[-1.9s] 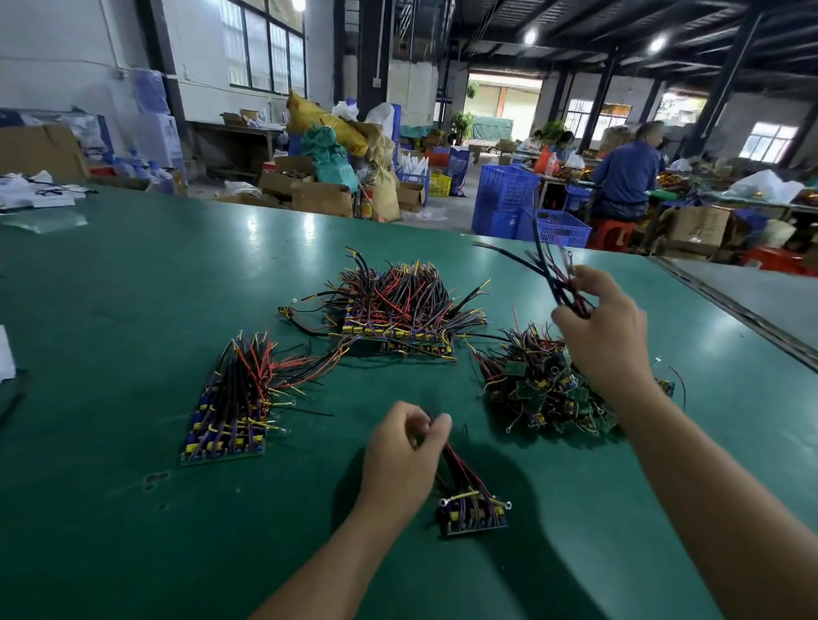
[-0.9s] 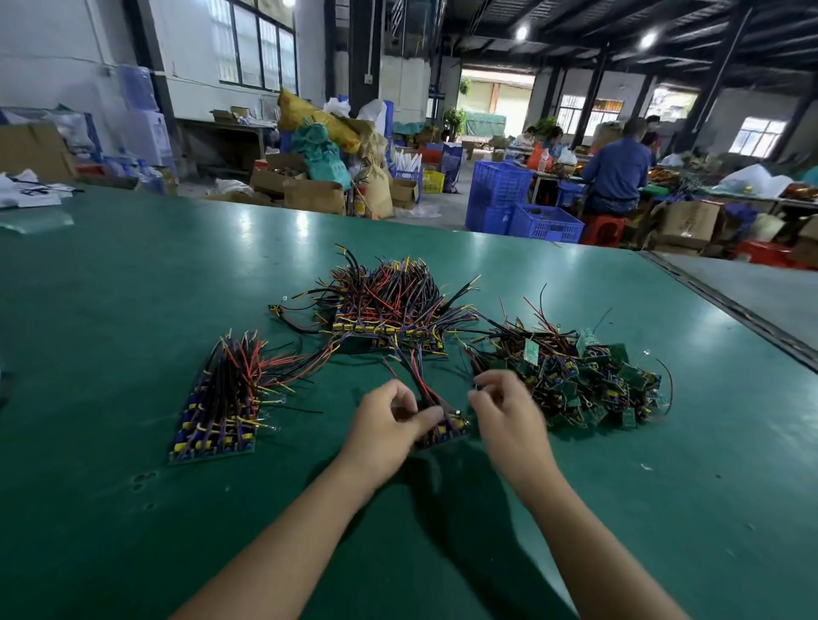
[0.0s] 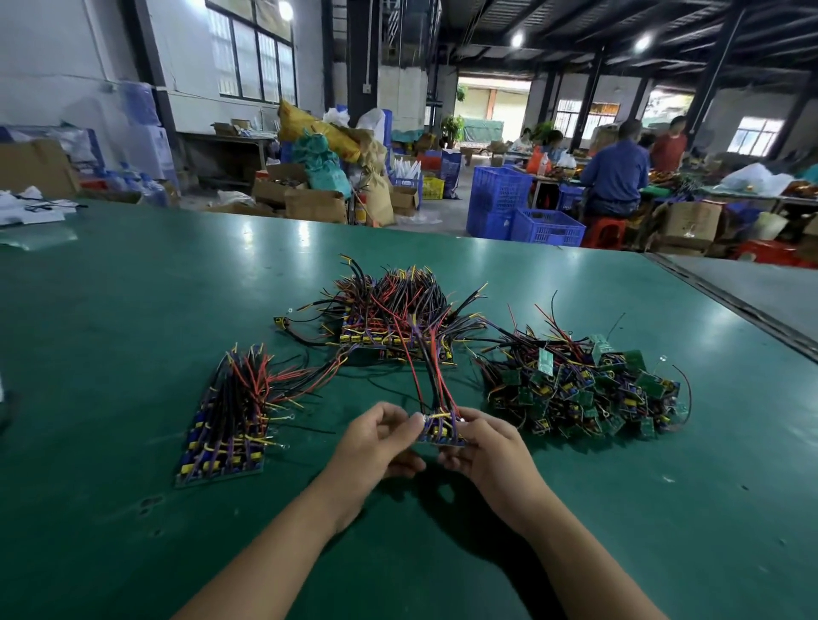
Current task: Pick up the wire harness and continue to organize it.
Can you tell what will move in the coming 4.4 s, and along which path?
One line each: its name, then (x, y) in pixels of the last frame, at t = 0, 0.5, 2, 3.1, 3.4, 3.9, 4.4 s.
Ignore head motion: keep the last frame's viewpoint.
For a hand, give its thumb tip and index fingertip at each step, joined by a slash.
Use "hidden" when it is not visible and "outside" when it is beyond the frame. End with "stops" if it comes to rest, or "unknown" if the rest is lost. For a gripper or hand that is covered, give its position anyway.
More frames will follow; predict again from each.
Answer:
small circuit board strip with wire harness: (442, 424) (415, 432) (411, 419) (423, 408) (426, 413) (435, 435) (436, 441)
left hand: (423, 419)/(410, 430) (438, 444)/(391, 434) (400, 412)/(402, 407) (411, 416)/(411, 401) (413, 415)/(411, 400) (437, 429)/(432, 426) (435, 440)/(436, 432)
right hand: (448, 428)/(432, 418) (420, 429)/(438, 401) (461, 444)/(425, 445) (428, 462)/(421, 457) (455, 409)/(442, 414) (445, 425)/(442, 435) (443, 422)/(437, 448)

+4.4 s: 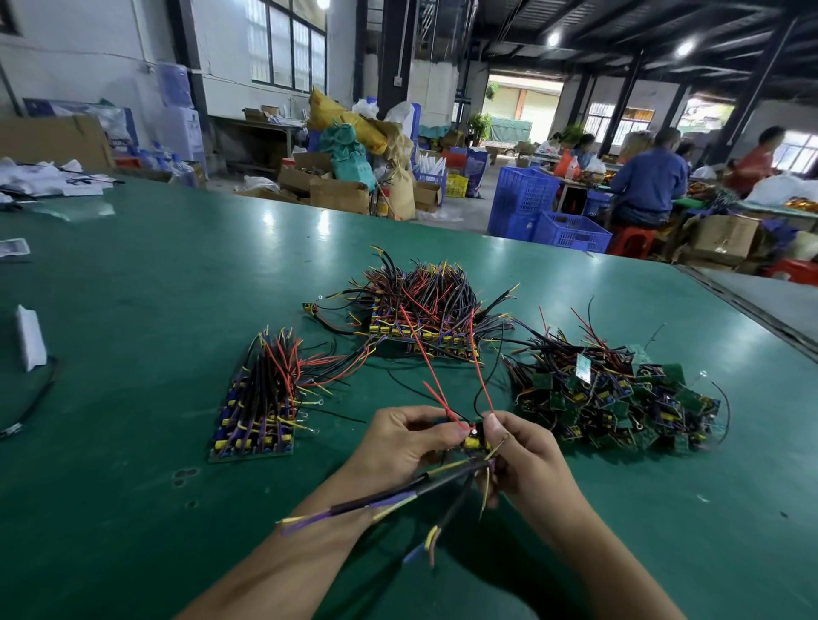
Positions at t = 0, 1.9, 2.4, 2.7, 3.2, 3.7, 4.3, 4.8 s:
small circuit board strip with wire harness: (470, 438) (470, 457) (473, 452) (472, 451) (486, 430) (472, 424) (469, 423) (477, 420)
right hand: (481, 421)/(472, 446) (472, 425)/(487, 493) (484, 424)/(500, 485) (471, 412)/(489, 477) (501, 408)/(492, 476) (473, 428)/(474, 436) (472, 423)/(484, 398) (487, 417)/(502, 399)

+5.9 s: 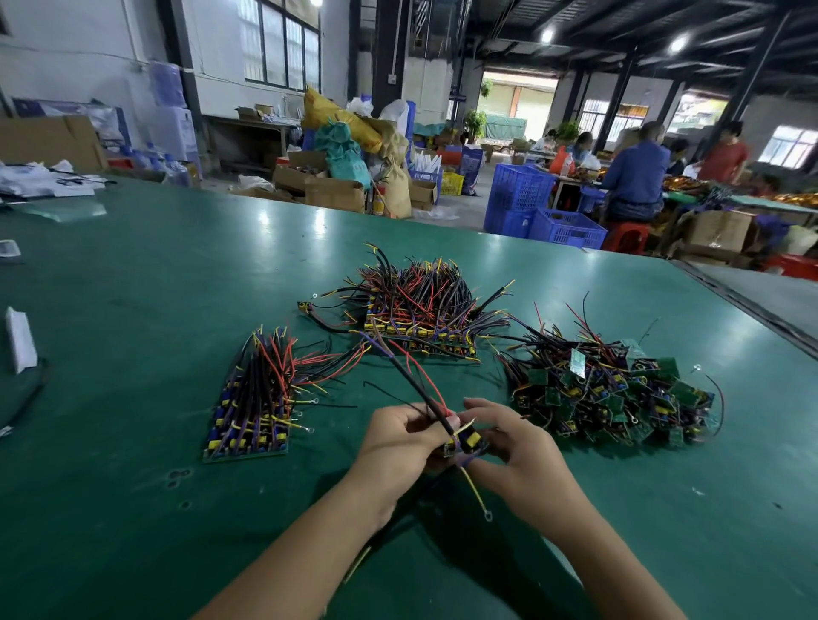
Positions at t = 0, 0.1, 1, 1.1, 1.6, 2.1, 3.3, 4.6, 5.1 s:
small circuit board strip with wire harness: (465, 440) (466, 434) (422, 440) (419, 440) (438, 435) (432, 446) (503, 438) (444, 482) (430, 451)
left hand: (456, 424)/(462, 423) (447, 427)/(467, 415) (418, 416)/(420, 405) (417, 424)/(425, 407) (478, 414)/(475, 417) (441, 384)/(463, 393) (505, 485)/(500, 463) (473, 422)/(465, 399) (406, 372)/(419, 390)
right hand: (452, 464)/(452, 424) (453, 455)/(457, 423) (486, 445)/(459, 423) (490, 426)/(467, 409) (481, 423)/(523, 347) (420, 468)/(418, 434) (502, 405)/(502, 433) (416, 495)/(406, 478) (432, 460)/(420, 424)

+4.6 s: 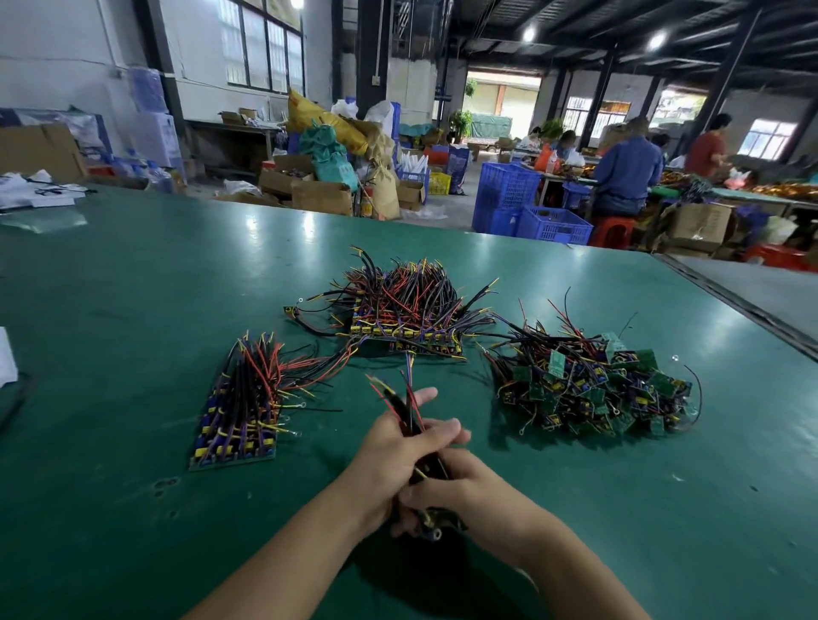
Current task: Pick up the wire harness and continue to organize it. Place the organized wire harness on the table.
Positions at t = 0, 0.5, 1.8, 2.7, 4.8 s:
small circuit board strip with wire harness: (428, 479) (414, 450) (548, 353) hidden hidden
large circuit board panel with wire harnesses: (243, 407) (243, 407) (243, 407) (275, 422) (390, 442)
left hand: (455, 419)/(449, 398) (389, 373)/(403, 390) (399, 402)/(392, 411) (289, 387)/(236, 379) unknown
right hand: (401, 493)/(391, 477) (415, 458)/(404, 423) (548, 317)/(548, 351) (399, 455)/(394, 455) (426, 408)/(412, 418)

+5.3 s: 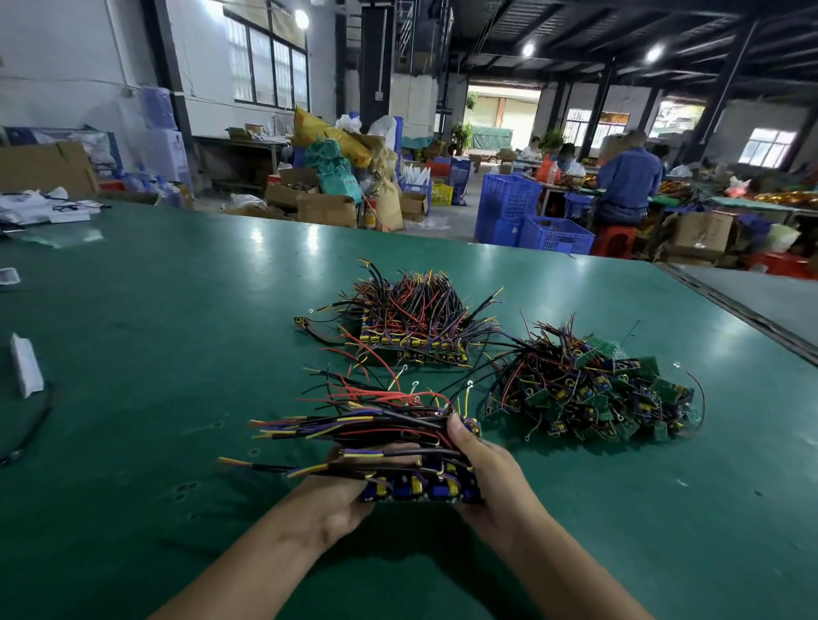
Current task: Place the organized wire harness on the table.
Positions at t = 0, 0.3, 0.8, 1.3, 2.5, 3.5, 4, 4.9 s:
large circuit board panel with wire harnesses: (406, 454) (403, 442) (328, 426) stops
circuit board section with wire harnesses: hidden hidden (481, 415) (462, 402) (458, 441) (478, 435) (475, 467) (460, 491)
narrow circuit board strip with wire harness: hidden hidden hidden hidden hidden (371, 422) (332, 392) (437, 431)
right hand: (441, 419)/(415, 435) (450, 408)/(415, 416) (527, 396)/(485, 399) (487, 419)/(488, 417) (447, 406)/(453, 439) (503, 383)/(462, 418) (479, 405)/(502, 466) (458, 428)/(459, 432)

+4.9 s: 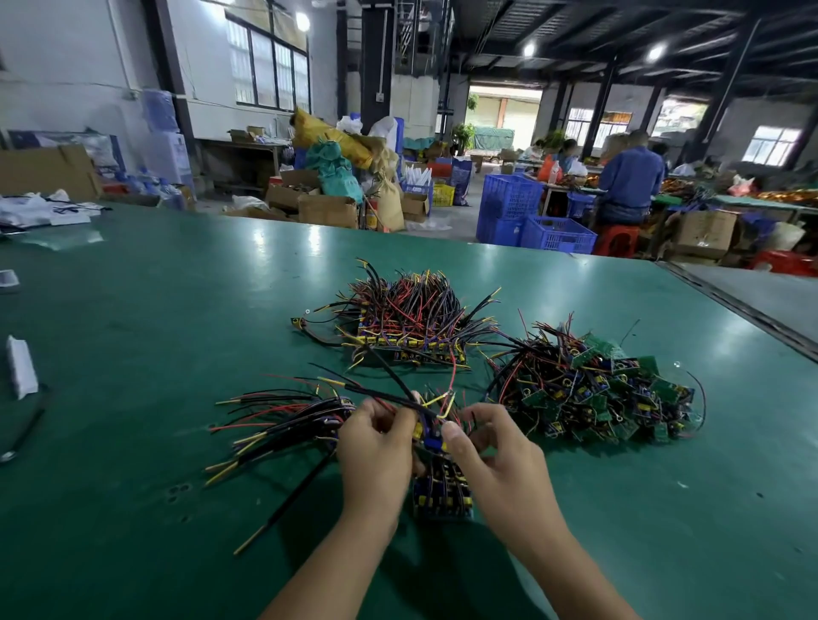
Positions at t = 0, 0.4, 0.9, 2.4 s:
narrow circuit board strip with wire harness: (429, 432) (460, 429) (467, 418) (460, 428)
left hand: (405, 404)/(402, 427) (447, 405)/(442, 420) (456, 395)/(458, 441) (467, 430)/(426, 456)
right hand: (449, 429)/(452, 433) (474, 414)/(483, 459) (481, 412)/(482, 449) (473, 422)/(473, 457)

